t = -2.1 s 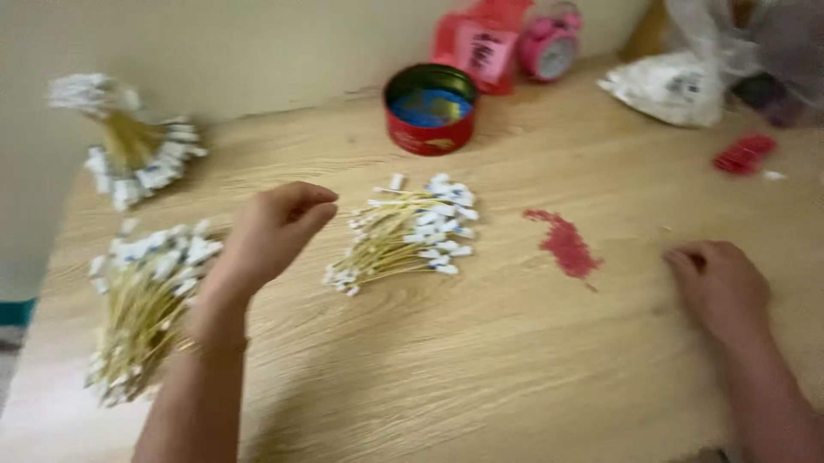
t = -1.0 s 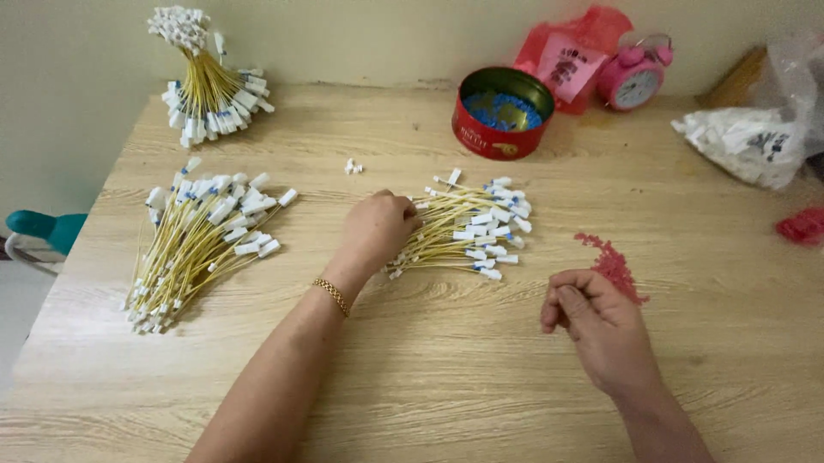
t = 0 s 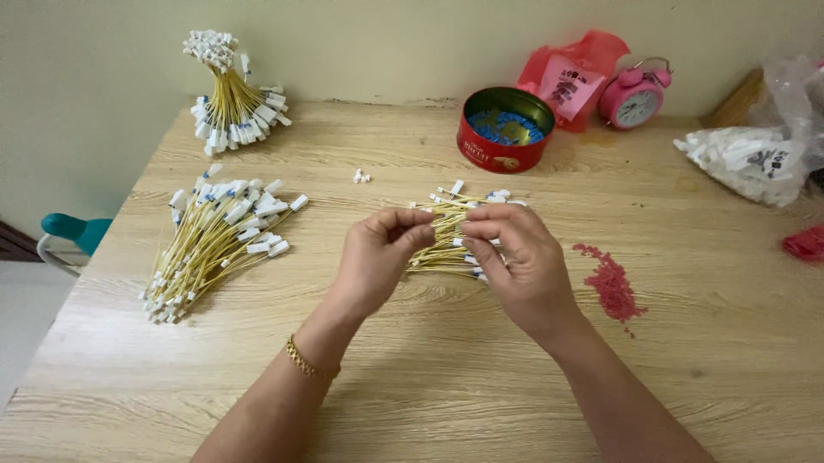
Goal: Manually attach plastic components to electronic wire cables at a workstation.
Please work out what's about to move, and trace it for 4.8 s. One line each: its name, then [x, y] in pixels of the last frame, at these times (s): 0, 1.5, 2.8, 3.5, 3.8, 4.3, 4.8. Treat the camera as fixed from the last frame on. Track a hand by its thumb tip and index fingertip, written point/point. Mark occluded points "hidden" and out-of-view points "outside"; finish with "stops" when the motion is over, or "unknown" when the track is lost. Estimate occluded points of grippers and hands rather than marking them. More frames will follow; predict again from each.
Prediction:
yellow wire with white connectors: [461, 237] [479, 272] [461, 327] stops
yellow wire with white connectors: hidden hidden [472, 192] [443, 180] [444, 199] [458, 225] [460, 231]
left hand: [428, 231]/[429, 223] [435, 272]/[431, 249] [456, 189]/[460, 181] [426, 176]/[422, 172] [403, 205]/[413, 199] [414, 228]/[423, 224] [419, 233]/[425, 218]
right hand: [468, 243]/[466, 233] [452, 281]/[449, 269] [596, 271]/[593, 260] [625, 326]/[630, 324] [627, 310]/[631, 310] [475, 241]/[470, 236] [448, 238]/[446, 230]

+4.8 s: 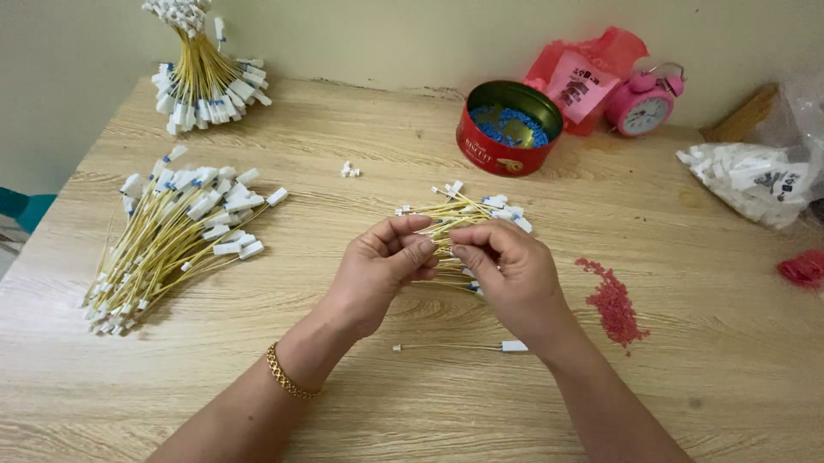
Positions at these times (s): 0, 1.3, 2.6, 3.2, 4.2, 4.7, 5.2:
yellow wire with white connectors: [466, 240] [480, 265] [461, 336] stops
yellow wire with white connectors: hidden hidden [456, 193] [445, 228] [460, 241] [457, 245] [460, 255]
left hand: [423, 242]/[430, 225] [438, 273]/[447, 241] [440, 180]/[437, 174] [417, 227]/[423, 228] [420, 244]/[429, 235] stops
right hand: [457, 250]/[454, 240] [454, 274]/[448, 270] [572, 260]/[577, 256] [585, 240]/[592, 241] [468, 242]/[464, 236] [463, 245]/[451, 243] [453, 256]/[445, 250]

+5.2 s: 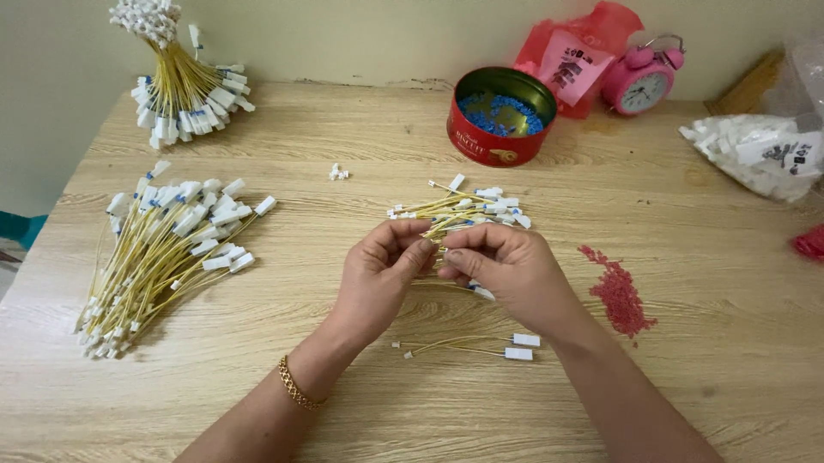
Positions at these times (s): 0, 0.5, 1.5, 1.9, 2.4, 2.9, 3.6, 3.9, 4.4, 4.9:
yellow wire with white connectors: [463, 250] [480, 255] [479, 259] [481, 261] [482, 303] [458, 323] stops
left hand: [425, 244]/[431, 230] [436, 252]/[436, 227] [438, 256]/[442, 230] [437, 254]/[439, 224] [429, 295]/[436, 252] [411, 235]/[406, 226] [429, 176]/[426, 166] [434, 180]/[432, 172] [407, 187]/[398, 173] [389, 217]/[384, 206]
right hand: [456, 254]/[446, 248] [452, 254]/[450, 247] [452, 258]/[451, 252] [461, 258]/[450, 252] [448, 297]/[444, 292] [582, 247]/[588, 244] [578, 239]/[584, 240] [581, 234]/[587, 235] [552, 227]/[556, 220] [545, 226]/[549, 224]

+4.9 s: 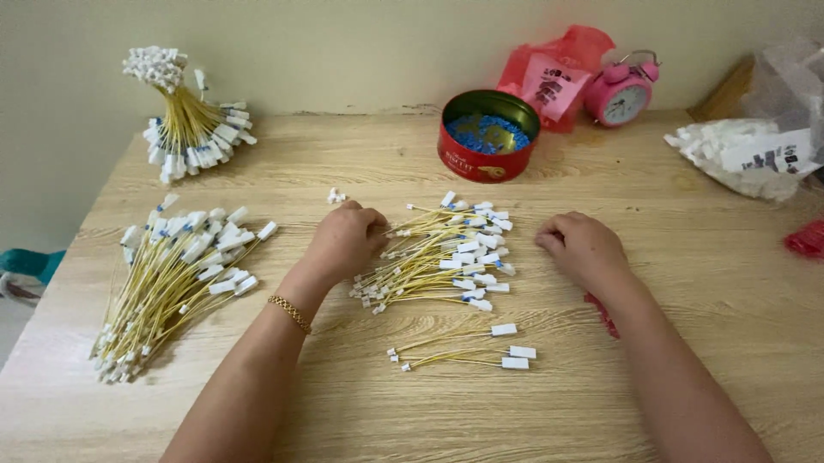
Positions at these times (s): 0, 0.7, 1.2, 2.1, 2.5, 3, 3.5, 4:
yellow wire with white connectors: [425, 225] [409, 220] [449, 229] [469, 252] [471, 255] [482, 281] [455, 358] [455, 358]
left hand: [387, 237]/[382, 227] [360, 214]/[361, 221] [406, 227]/[415, 221] [426, 242]/[429, 215] [424, 243]/[426, 210] [414, 243]/[420, 216] [413, 207]/[410, 204] [407, 201]/[406, 198]
right hand: [539, 238]/[544, 236] [538, 218]/[539, 216] [444, 237]/[439, 228] [441, 250]/[439, 244] [446, 253]/[437, 245] [430, 276]/[426, 276] [565, 256]/[567, 249] [565, 241]/[570, 242]

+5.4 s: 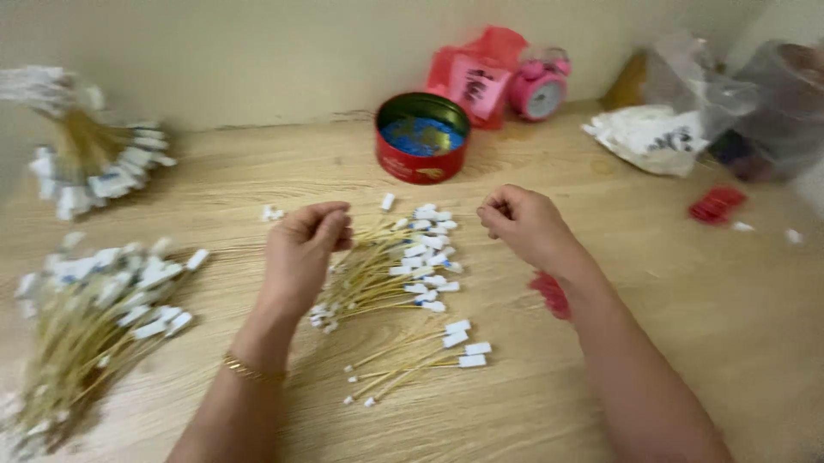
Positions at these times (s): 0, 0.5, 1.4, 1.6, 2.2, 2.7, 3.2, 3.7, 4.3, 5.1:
yellow wire with white connectors: [384, 225] [411, 232] [417, 240] [413, 243] [423, 251] [397, 366] [386, 370] [431, 337] stops
yellow wire with white connectors: hidden hidden hidden hidden hidden hidden hidden hidden [420, 229] [377, 233]
left hand: [340, 213]/[347, 209] [363, 222]/[364, 202] [377, 229]/[378, 206] [376, 231]/[377, 206] [374, 242]/[378, 215] [366, 370]/[370, 356] [372, 378]/[375, 365] [383, 350]/[388, 335] [376, 255]/[376, 234] [339, 231]/[341, 223]
right hand: [480, 213]/[484, 218] [394, 229]/[388, 218] [390, 233]/[391, 228] [388, 236]/[387, 231] [390, 244]/[383, 237] [414, 357]/[414, 346] [412, 352]/[412, 340] [489, 279]/[492, 272] [542, 237]/[557, 233] [454, 212]/[447, 217]

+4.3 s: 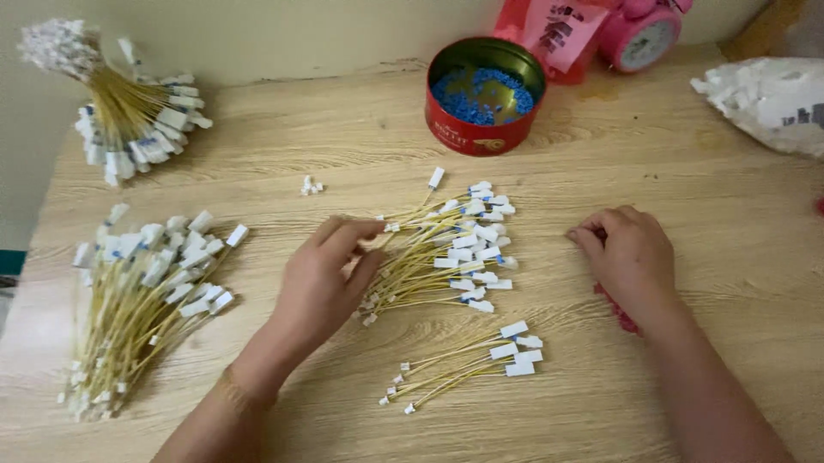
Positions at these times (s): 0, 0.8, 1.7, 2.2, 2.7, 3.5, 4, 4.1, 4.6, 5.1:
yellow wire with white connectors: [431, 226] [381, 229] [405, 245] [415, 252] [419, 265] [430, 359] stops
yellow wire with white connectors: hidden hidden hidden hidden hidden [387, 224] [388, 225] [388, 222] [395, 221] [419, 226]
left hand: [379, 253]/[380, 229] [338, 224]/[341, 213] [356, 239]/[357, 225] [367, 252]/[368, 225] [367, 257]/[368, 226] [352, 237]/[346, 222] [349, 227]/[345, 218] [347, 224]/[344, 216] [350, 216]/[352, 210] [367, 224]/[374, 215]
right hand: [570, 233]/[586, 230] [473, 206]/[464, 211] [383, 249]/[385, 237] [384, 257]/[382, 246] [390, 267]/[384, 258] [412, 324]/[403, 318] [541, 240]/[550, 237] [538, 241]/[547, 238] [523, 218]/[527, 221] [402, 216]/[393, 211]

